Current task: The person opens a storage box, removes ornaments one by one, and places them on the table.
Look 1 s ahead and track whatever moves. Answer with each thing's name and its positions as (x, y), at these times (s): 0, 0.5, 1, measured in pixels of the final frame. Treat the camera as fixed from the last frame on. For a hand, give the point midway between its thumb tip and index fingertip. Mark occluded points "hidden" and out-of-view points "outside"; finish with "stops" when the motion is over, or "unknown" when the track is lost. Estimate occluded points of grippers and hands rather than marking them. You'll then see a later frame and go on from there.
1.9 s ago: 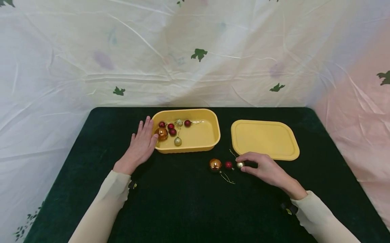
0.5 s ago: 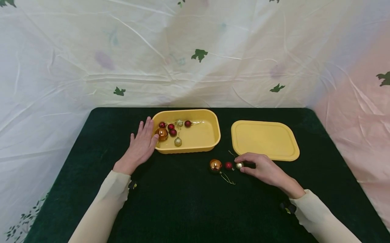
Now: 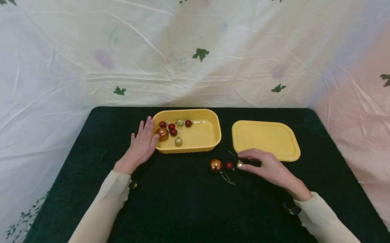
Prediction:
right hand: (240, 161) (227, 141) (198, 130)

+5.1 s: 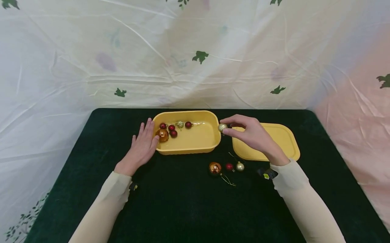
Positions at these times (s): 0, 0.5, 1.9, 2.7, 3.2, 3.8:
small glittery gold ornament: (222, 127) (238, 137) (254, 160) (250, 163) stops
right hand: (223, 128) (239, 136) (255, 159) (250, 161) stops

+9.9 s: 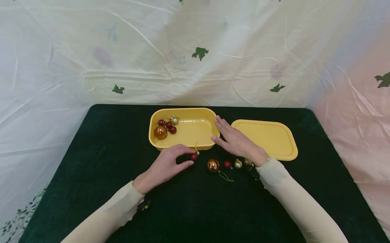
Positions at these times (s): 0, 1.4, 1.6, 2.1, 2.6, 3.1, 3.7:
small red ornament: (194, 157) (199, 170) stops
left hand: (195, 158) (201, 171) (200, 171) (201, 170) (201, 161) (184, 129) (181, 125)

